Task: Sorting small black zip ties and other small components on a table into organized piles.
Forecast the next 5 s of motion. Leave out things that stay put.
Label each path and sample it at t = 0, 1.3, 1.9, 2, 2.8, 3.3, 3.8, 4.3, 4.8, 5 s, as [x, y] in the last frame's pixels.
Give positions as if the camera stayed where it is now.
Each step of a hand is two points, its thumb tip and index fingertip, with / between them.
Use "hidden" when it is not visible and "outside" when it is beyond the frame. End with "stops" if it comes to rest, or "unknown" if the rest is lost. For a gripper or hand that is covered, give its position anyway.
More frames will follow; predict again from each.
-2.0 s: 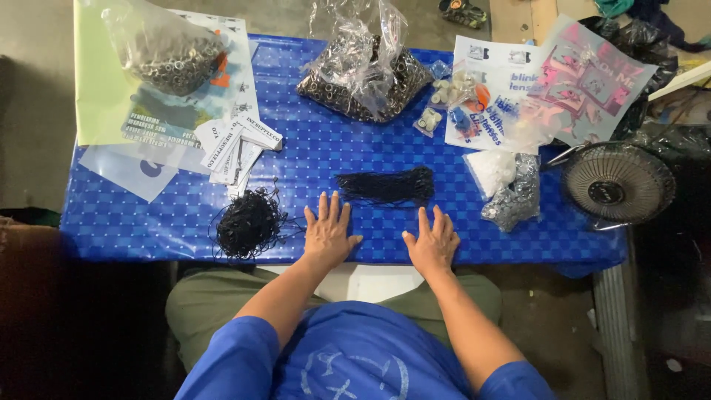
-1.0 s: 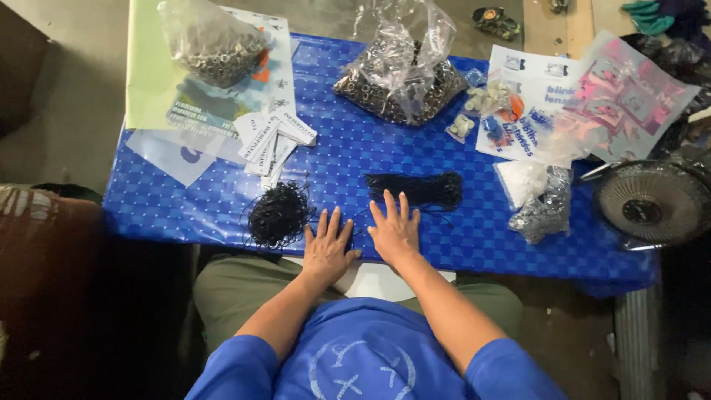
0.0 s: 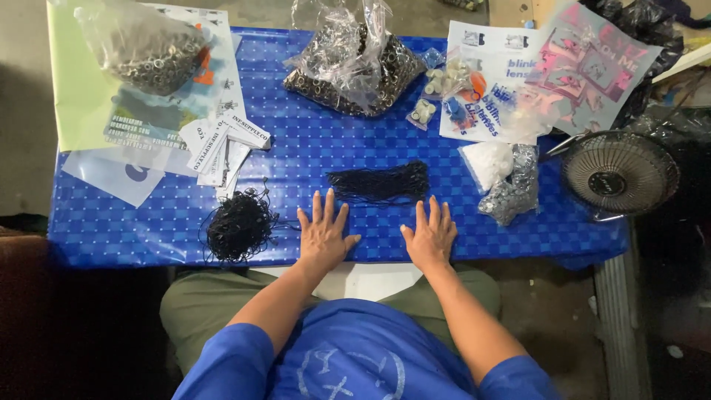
single thin black tie: hidden [316, 232] [342, 222] [342, 221] [327, 217] [354, 223] [371, 223] [374, 209] [377, 201] hidden
left hand: [360, 236]/[344, 207] [309, 256]/[303, 228] [309, 249]/[296, 220] [310, 248]/[297, 220] [308, 249]/[293, 221] [307, 249]/[282, 221] [341, 260]/[334, 227] [348, 240]/[329, 210] [351, 228]/[333, 200] [347, 230]/[331, 198]
right hand: [403, 227]/[420, 205] [336, 254]/[328, 228] [380, 248]/[385, 224] [385, 247]/[389, 223] [361, 235]/[358, 216] [402, 240]/[415, 222] [403, 240]/[415, 222] [402, 229]/[418, 215] [401, 223]/[422, 203] [405, 222]/[427, 202]

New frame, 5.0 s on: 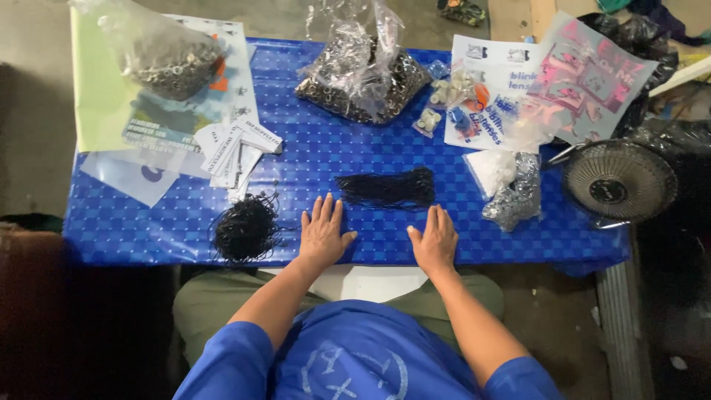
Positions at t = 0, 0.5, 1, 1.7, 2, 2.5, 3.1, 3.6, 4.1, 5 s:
single thin black tie: hidden [303, 221] [306, 230] [342, 228] [358, 227] [369, 229] [382, 208] hidden hidden hidden
left hand: [355, 235]/[339, 204] [270, 241]/[266, 216] [292, 253]/[278, 230] [315, 250]/[301, 225] [327, 251]/[310, 223] [342, 257]/[330, 227] [361, 234]/[343, 205] [360, 233]/[343, 203] [309, 237]/[303, 209] [328, 250]/[316, 223]
right hand: [410, 228]/[432, 209] [355, 253]/[354, 230] [347, 254]/[346, 232] [382, 261]/[383, 237] [396, 260]/[400, 238] [404, 256]/[413, 234] [411, 233]/[426, 214] [411, 232]/[426, 211] [413, 240]/[430, 215] [378, 253]/[380, 233]

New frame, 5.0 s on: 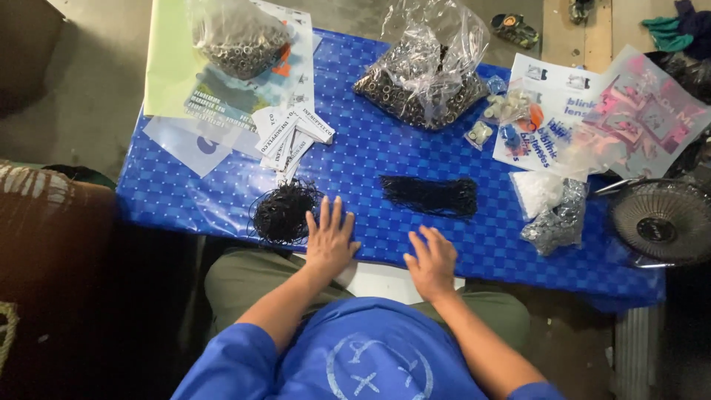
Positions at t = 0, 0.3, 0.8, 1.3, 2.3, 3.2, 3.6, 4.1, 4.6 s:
tangled clump of black ties: [287, 212] [287, 212] [277, 203] [284, 207] [293, 210] [293, 210] [297, 203] [314, 196] [342, 203]
single thin black tie: hidden [337, 210] [337, 210] [337, 212] [405, 230] [419, 209] hidden hidden hidden
left hand: [360, 243]/[351, 214] [349, 251]/[338, 218] [308, 228]/[294, 195] [311, 229]/[303, 197] [379, 254]/[369, 223] [342, 223]/[340, 199] [297, 230]/[295, 200] [317, 203]/[315, 179] [343, 208]/[340, 191]
right hand: [406, 253]/[411, 235] [368, 249]/[365, 221] [370, 250]/[370, 225] [358, 248]/[360, 220] [432, 262]/[446, 242] [441, 243]/[463, 220] [440, 243]/[462, 222] [423, 242]/[439, 222] [351, 217]/[357, 209]

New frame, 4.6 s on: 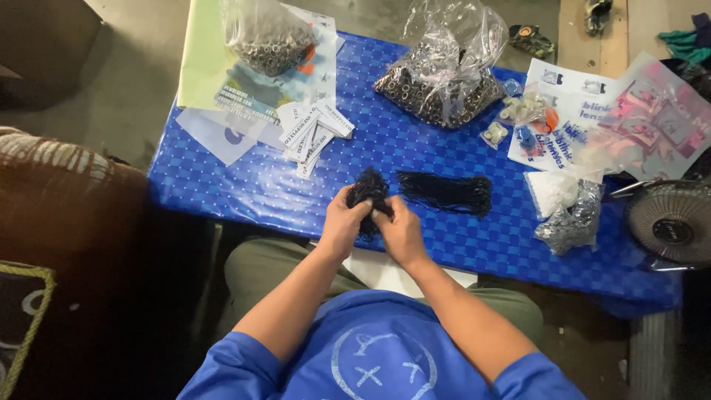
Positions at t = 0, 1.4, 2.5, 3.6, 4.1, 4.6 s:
tangled clump of black ties: [369, 198] [354, 217] [354, 212] [358, 216] [345, 209] [343, 208]
left hand: [368, 204]/[365, 188] [356, 215]/[352, 205] [362, 222]/[352, 206] [373, 226]/[364, 210] [347, 209]/[342, 201] [346, 213]/[339, 197]
right hand: [373, 214]/[379, 207] [398, 223]/[397, 218] [389, 230]/[394, 217] [377, 222]/[377, 217] [386, 204]/[387, 200] [381, 213]/[382, 204]

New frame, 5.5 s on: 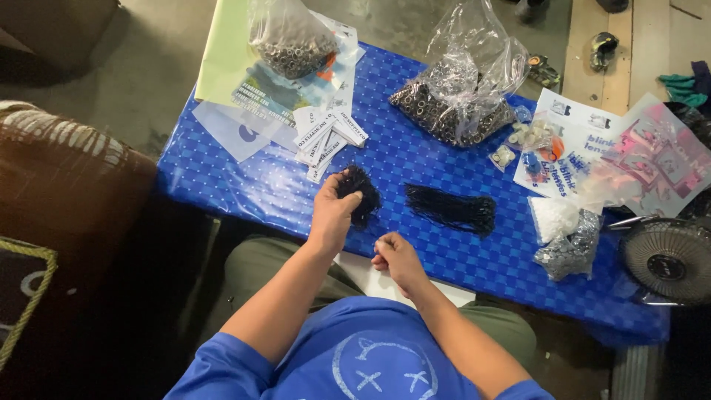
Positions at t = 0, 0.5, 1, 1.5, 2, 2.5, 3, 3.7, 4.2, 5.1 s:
single thin black tie: [372, 231] [380, 225] [384, 217] [392, 209] [386, 211] [382, 217] [387, 204] [379, 209] [374, 207] [387, 208]
left hand: [361, 199]/[355, 178] [368, 231]/[373, 202] [370, 202]/[377, 199] [382, 202]/[389, 202] [389, 196]/[398, 193] [367, 208]/[358, 195] [388, 219]/[389, 203] [380, 212]/[384, 213] [372, 208]/[374, 217] [383, 209]/[388, 197]
right hand: [380, 242]/[376, 245] [391, 234]/[384, 228] [395, 230]/[394, 225] [403, 219]/[399, 208] [374, 228]/[375, 213] [394, 213]/[390, 213] [390, 204]/[388, 204] [384, 209]/[380, 203] [373, 215]/[371, 212] [396, 206]/[386, 208]

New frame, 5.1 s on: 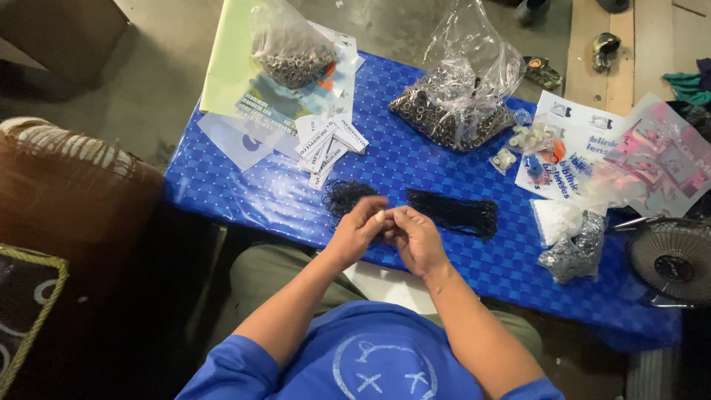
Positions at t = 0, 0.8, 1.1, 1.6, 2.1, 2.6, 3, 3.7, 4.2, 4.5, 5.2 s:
single thin black tie: [387, 214] [430, 263] [416, 253] [432, 244] [440, 244] [445, 238] [445, 235] [450, 233] hidden hidden hidden
left hand: [382, 215]/[387, 203] [403, 255]/[396, 257] [385, 243]/[381, 240] [397, 240]/[391, 238] [401, 245]/[408, 227] [419, 257]/[414, 229] [418, 260]/[417, 229] [431, 268]/[433, 240] [364, 221]/[365, 194] [337, 209]/[334, 200] [356, 207]/[352, 201]
right hand: [395, 212]/[386, 214] [462, 271]/[458, 269] [451, 273]/[448, 269] [467, 258]/[465, 256] [476, 262]/[477, 251] [473, 264]/[484, 253] [473, 265]/[483, 250] [471, 264]/[481, 251] [467, 271]/[481, 255] [464, 268]/[478, 255] [377, 215]/[375, 200]

